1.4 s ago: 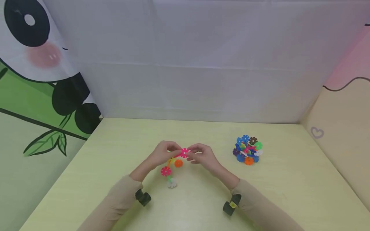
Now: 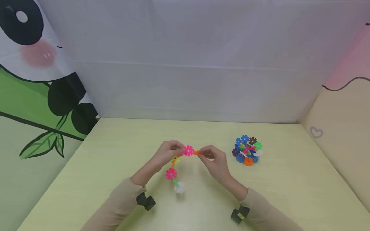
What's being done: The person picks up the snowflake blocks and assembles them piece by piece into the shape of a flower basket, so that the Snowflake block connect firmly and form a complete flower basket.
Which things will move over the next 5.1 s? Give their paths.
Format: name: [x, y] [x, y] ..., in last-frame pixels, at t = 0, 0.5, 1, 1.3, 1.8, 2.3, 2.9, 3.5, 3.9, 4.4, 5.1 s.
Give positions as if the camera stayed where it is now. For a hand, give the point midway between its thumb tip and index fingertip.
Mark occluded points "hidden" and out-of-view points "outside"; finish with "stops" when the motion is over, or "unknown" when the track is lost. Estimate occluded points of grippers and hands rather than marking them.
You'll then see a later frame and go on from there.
multicolored snowflake block arch handle: [175, 163] [177, 166] [179, 170] [177, 169] [177, 167] [178, 168] [179, 166] [155, 163] [153, 164] [160, 161] [170, 161]
orange snowflake block: [197, 153] [197, 155] [197, 158] [196, 155] [199, 152] [196, 154] [197, 153] [173, 153] [171, 153] [179, 149] [190, 150]
green snowflake block: hidden hidden hidden hidden hidden hidden hidden [174, 153] [174, 153] [183, 160] [199, 151]
left hand: [180, 150] [183, 152] [182, 156] [180, 155] [179, 153] [180, 155] [183, 152] [160, 150] [157, 150] [164, 147] [175, 146]
right hand: [193, 153] [192, 157] [192, 158] [191, 156] [195, 152] [192, 155] [192, 154] [179, 146] [169, 152] [179, 157] [195, 149]

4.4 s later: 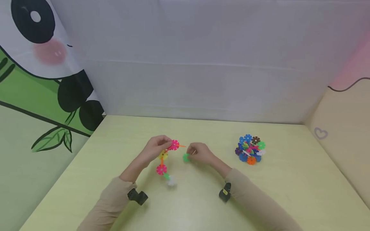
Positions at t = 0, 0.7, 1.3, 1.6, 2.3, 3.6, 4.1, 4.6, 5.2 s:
multicolored snowflake block arch handle: [164, 158] [174, 157] [178, 156] [177, 157] [198, 130] [209, 129] [205, 129] stops
orange snowflake block: [182, 146] [193, 148] [194, 148] [195, 151] [217, 135] [223, 140] [219, 141] stops
green snowflake block: [186, 157] [202, 149] [201, 150] [201, 153] [220, 141] [224, 146] [219, 146] stops
left hand: [168, 144] [178, 144] [181, 143] [184, 145] [184, 150] [186, 142] [183, 143] stops
right hand: [182, 155] [198, 147] [197, 149] [196, 151] [216, 139] [231, 143] [253, 140] [256, 143] [248, 145]

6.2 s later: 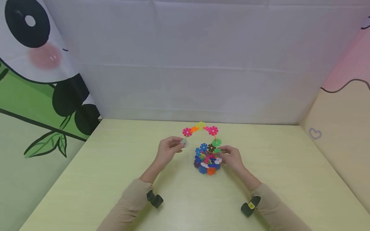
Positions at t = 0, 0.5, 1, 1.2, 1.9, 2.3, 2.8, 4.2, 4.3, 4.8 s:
multicolored snowflake block arch handle: [201, 127] [207, 131] [208, 138] [208, 136] [209, 134] [208, 141] [209, 142] [211, 138] [213, 138] [216, 138]
orange snowflake block: [216, 137] [221, 143] [222, 146] [222, 144] [223, 143] [224, 148] [224, 149] [225, 147] [227, 148] [229, 149]
green snowflake block: [217, 142] [222, 148] [224, 149] [224, 148] [224, 147] [225, 153] [225, 154] [225, 151] [227, 153] [229, 154]
left hand: [179, 142] [185, 147] [187, 153] [187, 151] [188, 147] [186, 153] [187, 155] [190, 152] [192, 152] [193, 146]
right hand: [212, 152] [219, 144] [219, 148] [219, 146] [219, 145] [221, 152] [221, 153] [221, 150] [223, 152] [225, 153]

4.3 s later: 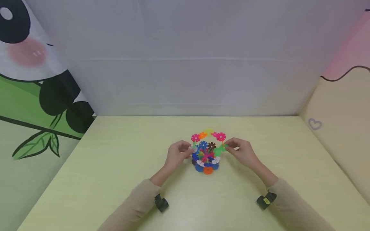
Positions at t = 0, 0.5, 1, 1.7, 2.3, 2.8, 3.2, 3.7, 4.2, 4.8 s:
orange snowflake block: [223, 143] [225, 144] [222, 144] [223, 144] [222, 148] [222, 149] [223, 149] [225, 145] [226, 135] [224, 132]
green snowflake block: [223, 148] [225, 149] [223, 149] [223, 149] [223, 152] [223, 153] [223, 153] [226, 145] [228, 138] [225, 135]
multicolored snowflake block basket body: [206, 158] [208, 156] [206, 159] [206, 159] [206, 159] [206, 159] [206, 159] [209, 159] [213, 149] [211, 147]
right hand: [219, 147] [221, 148] [219, 148] [219, 148] [219, 151] [219, 151] [219, 151] [212, 156] [197, 154] [198, 152]

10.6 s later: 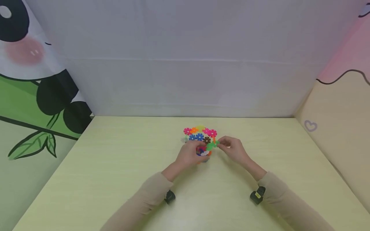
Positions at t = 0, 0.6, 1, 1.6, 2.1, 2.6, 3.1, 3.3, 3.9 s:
multicolored snowflake block arch handle: [200, 129] [196, 127] [195, 127] [195, 121] [195, 121] [197, 121] [196, 122] [197, 122] [193, 127]
orange snowflake block: [214, 139] [209, 138] [207, 140] [205, 135] [205, 135] [206, 136] stops
green snowflake block: [216, 144] [210, 143] [207, 146] [206, 141] [205, 142] [206, 143] stops
multicolored snowflake block basket body: [201, 148] [197, 146] [194, 148] stops
left hand: [202, 151] [199, 150] [196, 150] [195, 146] [195, 146] [195, 146] [194, 146] [194, 147] [197, 151]
right hand: [212, 145] [207, 143] [204, 146] [202, 142] [201, 143] [201, 143] [201, 144] stops

